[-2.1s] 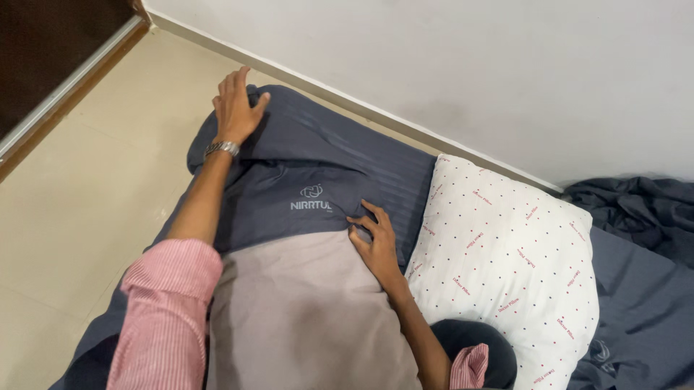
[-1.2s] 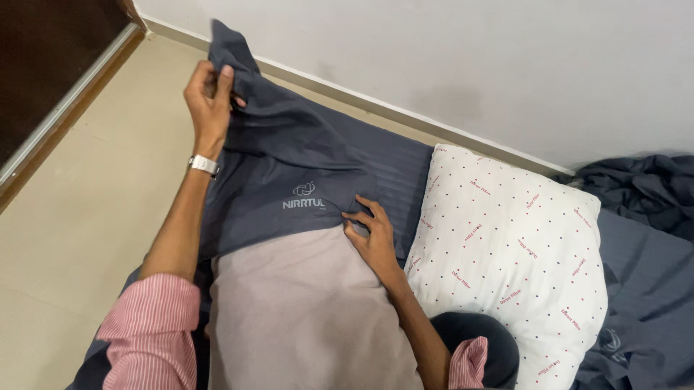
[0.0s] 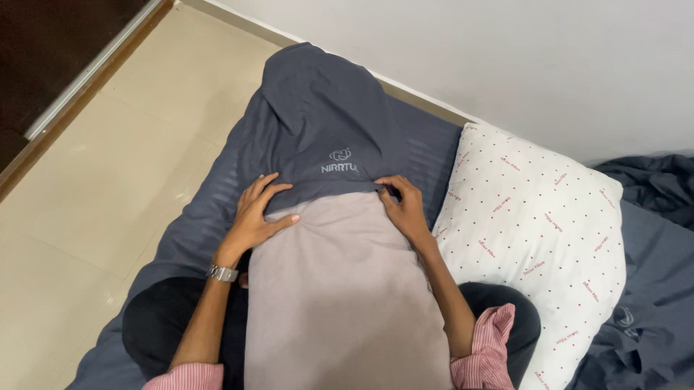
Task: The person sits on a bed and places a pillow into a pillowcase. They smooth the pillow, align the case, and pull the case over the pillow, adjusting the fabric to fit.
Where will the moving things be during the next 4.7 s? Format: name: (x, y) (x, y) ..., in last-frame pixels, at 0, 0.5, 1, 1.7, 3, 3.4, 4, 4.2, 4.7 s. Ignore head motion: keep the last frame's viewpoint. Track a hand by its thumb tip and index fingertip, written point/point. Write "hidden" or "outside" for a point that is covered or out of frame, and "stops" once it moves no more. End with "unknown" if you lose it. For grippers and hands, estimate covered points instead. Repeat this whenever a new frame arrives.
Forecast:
left hand: (299, 220)/(289, 188) (283, 210)/(282, 210) (255, 194)/(247, 180) (255, 212)/(255, 206) (265, 205)/(262, 213) (272, 206)/(265, 196) (252, 201)/(246, 209) (268, 200)/(268, 204) (258, 208)/(254, 192)
right hand: (381, 188)/(376, 182) (380, 197)/(382, 195) (405, 190)/(409, 175) (419, 182)/(415, 172) (413, 199)/(412, 202) (402, 208)/(405, 191) (421, 197)/(424, 198) (410, 198)/(412, 195) (413, 203)/(415, 188)

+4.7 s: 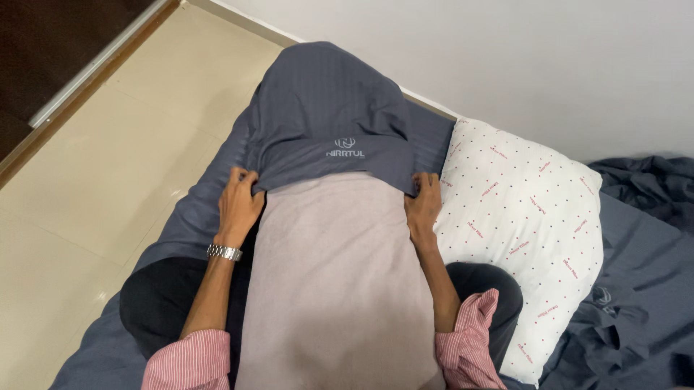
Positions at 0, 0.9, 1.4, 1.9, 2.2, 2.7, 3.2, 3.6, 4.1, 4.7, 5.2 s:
dark blue-grey pillowcase with logo: (331, 117) (332, 120) (335, 121) (335, 132) (336, 132) (335, 130) (337, 129) (338, 133) (344, 138) stops
left hand: (261, 194)/(258, 179) (287, 198)/(289, 195) (308, 182)/(304, 173) (292, 184)/(290, 190) (292, 189)/(289, 179) (289, 182)/(277, 198) (287, 178)/(279, 184) (289, 182)/(288, 178) (291, 195)/(290, 198) (297, 181)/(295, 175) (291, 181)/(287, 179)
right hand: (409, 194)/(412, 180) (387, 180)/(385, 185) (380, 166)/(383, 157) (379, 172)/(378, 171) (377, 183)/(379, 173) (391, 173)/(390, 173) (386, 179)/(385, 173) (392, 173)/(393, 174) (388, 175)/(389, 185) (388, 161)/(389, 157) (381, 174)/(383, 176)

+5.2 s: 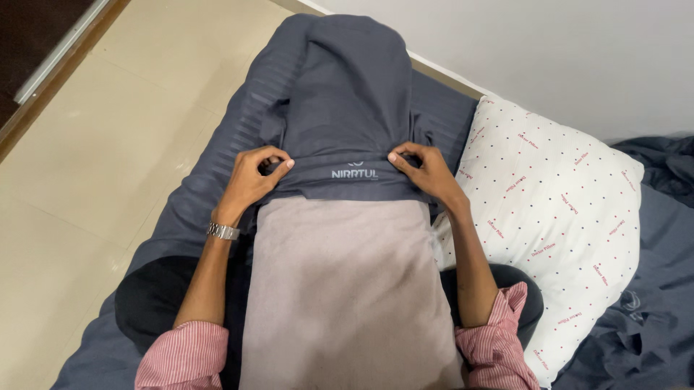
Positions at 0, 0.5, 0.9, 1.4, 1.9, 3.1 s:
dark blue-grey pillowcase with logo: (348, 113) (349, 116) (346, 114) (349, 112) (349, 110) (339, 79)
pale pinkish-beige pillow: (347, 276) (347, 276) (345, 273) (348, 269) (348, 266) (351, 261)
left hand: (291, 165)/(287, 162) (280, 156)/(265, 172) (277, 152)/(266, 139) (269, 148)/(262, 144) (267, 159)/(261, 147) (424, 161)/(420, 104)
right hand: (390, 157)/(392, 159) (408, 148)/(415, 159) (411, 149)/(419, 136) (418, 141)/(426, 166) (429, 146)/(424, 141) (415, 170)/(410, 168)

